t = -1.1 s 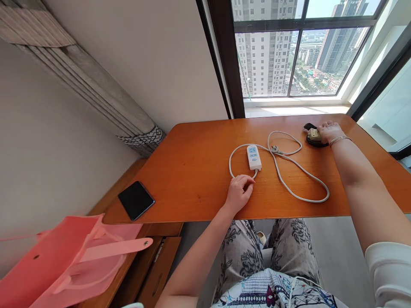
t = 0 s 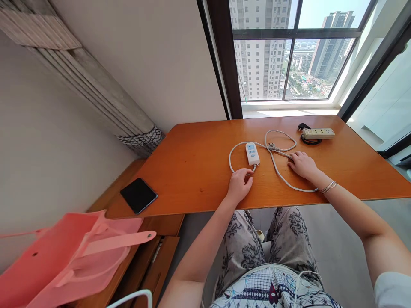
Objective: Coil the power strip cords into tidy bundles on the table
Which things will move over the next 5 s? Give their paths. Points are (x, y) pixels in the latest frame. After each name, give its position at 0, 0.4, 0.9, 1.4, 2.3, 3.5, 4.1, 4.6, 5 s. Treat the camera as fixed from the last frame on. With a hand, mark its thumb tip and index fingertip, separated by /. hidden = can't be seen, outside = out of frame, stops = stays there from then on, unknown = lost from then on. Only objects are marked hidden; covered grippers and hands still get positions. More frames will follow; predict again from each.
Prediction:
white power strip with blue sockets and white cord: (252, 154) (253, 155) (254, 162) (235, 164) (235, 164) (243, 167) (235, 174) (234, 174) (232, 173)
left hand: (250, 178)/(253, 174) (250, 176)/(251, 172) (248, 177)/(249, 175) (219, 168)/(221, 165) (257, 182)/(263, 184) (235, 137)/(239, 153) (264, 163)/(278, 164) (271, 172)/(268, 168) (261, 170)/(262, 166)
right hand: (288, 162)/(288, 157) (293, 160)/(291, 160) (296, 156)/(295, 155) (306, 155)/(305, 150) (275, 150)/(276, 143) (284, 160)/(289, 150) (269, 174)/(265, 169) (268, 169)/(267, 156) (275, 158)/(269, 159)

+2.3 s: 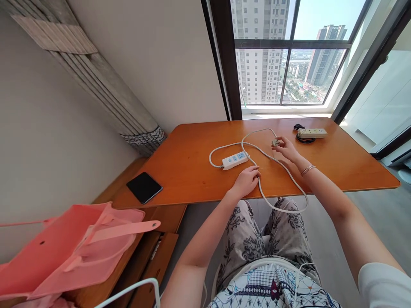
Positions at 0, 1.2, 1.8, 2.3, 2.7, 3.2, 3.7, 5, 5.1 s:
left hand: (255, 177)/(261, 178) (236, 132)/(239, 146) (262, 151)/(274, 156) (268, 161)/(266, 159) (259, 160)/(260, 157) (247, 144)/(245, 156) (246, 146)/(245, 160) (196, 134)/(207, 150) (195, 133)/(204, 150)
right hand: (272, 147)/(273, 141) (280, 153)/(284, 146) (266, 161)/(263, 160) (265, 158)/(265, 148) (271, 149)/(267, 152) (281, 148)/(272, 150) (277, 164)/(268, 172) (271, 231)/(261, 221) (273, 221)/(273, 221)

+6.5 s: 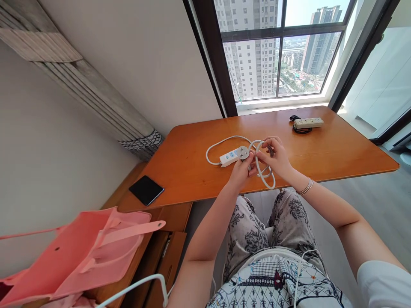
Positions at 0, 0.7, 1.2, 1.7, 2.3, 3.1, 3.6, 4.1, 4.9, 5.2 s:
left hand: (258, 150)/(253, 156) (237, 145)/(239, 152) (240, 148)/(242, 156) (244, 149)/(246, 164) (219, 144)/(225, 162) (242, 153)/(240, 168) (252, 157)/(249, 169) (251, 167)/(254, 159) (255, 164)/(252, 164) (252, 149)/(247, 154)
right hand: (254, 153)/(261, 149) (266, 159)/(260, 160) (269, 155)/(261, 160) (270, 153)/(265, 159) (262, 172)/(259, 169) (267, 157)/(266, 147) (266, 160)/(261, 151) (266, 163)/(260, 158) (267, 162)/(260, 155) (271, 151)/(257, 152)

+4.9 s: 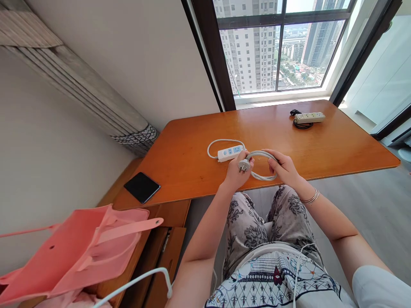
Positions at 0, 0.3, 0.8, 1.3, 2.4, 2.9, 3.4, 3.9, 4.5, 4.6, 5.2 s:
white power strip with blue sockets and white cord: (231, 153) (232, 153) (231, 162) (235, 154) (224, 161) (219, 167) (207, 192) (266, 195) (271, 181) (274, 177) (273, 150)
left hand: (254, 160)/(252, 161) (251, 145)/(246, 151) (211, 124)/(215, 143) (233, 138)/(227, 148) (246, 160)/(249, 156) (249, 159)/(254, 150) (260, 156)/(253, 157) (245, 132)/(237, 146) (229, 137)/(225, 143) (230, 138)/(226, 144) (258, 151)/(251, 156)
right hand: (267, 159)/(259, 152) (271, 148)/(256, 148) (252, 172)/(249, 170) (273, 146)/(271, 144) (264, 156)/(258, 145) (265, 155)/(260, 148) (264, 150)/(260, 141) (246, 190)/(239, 175) (289, 184)/(255, 169) (298, 177)/(259, 169) (276, 153)/(272, 144)

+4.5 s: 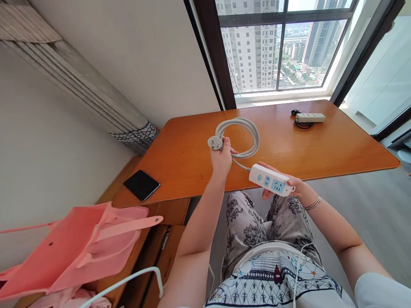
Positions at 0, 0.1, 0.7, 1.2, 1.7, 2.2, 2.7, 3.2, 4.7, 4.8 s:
white power strip with blue sockets and white cord: (271, 181) (274, 176) (273, 149) (272, 159) (277, 159) (280, 160) (284, 155) (327, 139) (338, 149) (339, 149)
left hand: (230, 136)/(226, 142) (231, 137)/(227, 143) (258, 150)/(251, 155) (256, 154)/(250, 158) (251, 157)/(251, 154) (249, 151)/(252, 154) (254, 159)/(248, 151) (251, 158)/(249, 152) (255, 162)/(254, 159) (255, 162)/(253, 160)
right hand: (289, 184)/(255, 169) (299, 177)/(259, 168) (276, 153)/(272, 144) (266, 163)/(268, 156) (274, 161)/(274, 157) (276, 164)/(278, 160) (279, 155)/(282, 153) (322, 136)/(328, 135) unknown

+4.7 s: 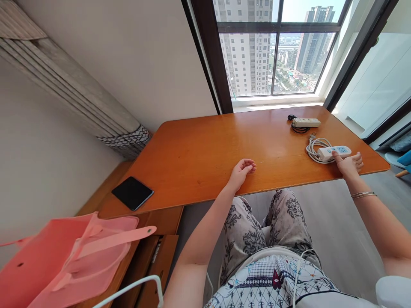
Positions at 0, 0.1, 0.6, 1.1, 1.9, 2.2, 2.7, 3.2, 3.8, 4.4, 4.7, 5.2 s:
left hand: (254, 166)/(252, 164) (254, 166)/(252, 164) (256, 169)/(254, 166) (257, 171)/(257, 168) (257, 170)/(257, 169) (256, 170)/(256, 168) (252, 155)/(253, 154) (236, 155)/(238, 154) (238, 155)/(238, 154) (213, 137)/(234, 135) (226, 140)/(227, 147) (237, 147)/(236, 151)

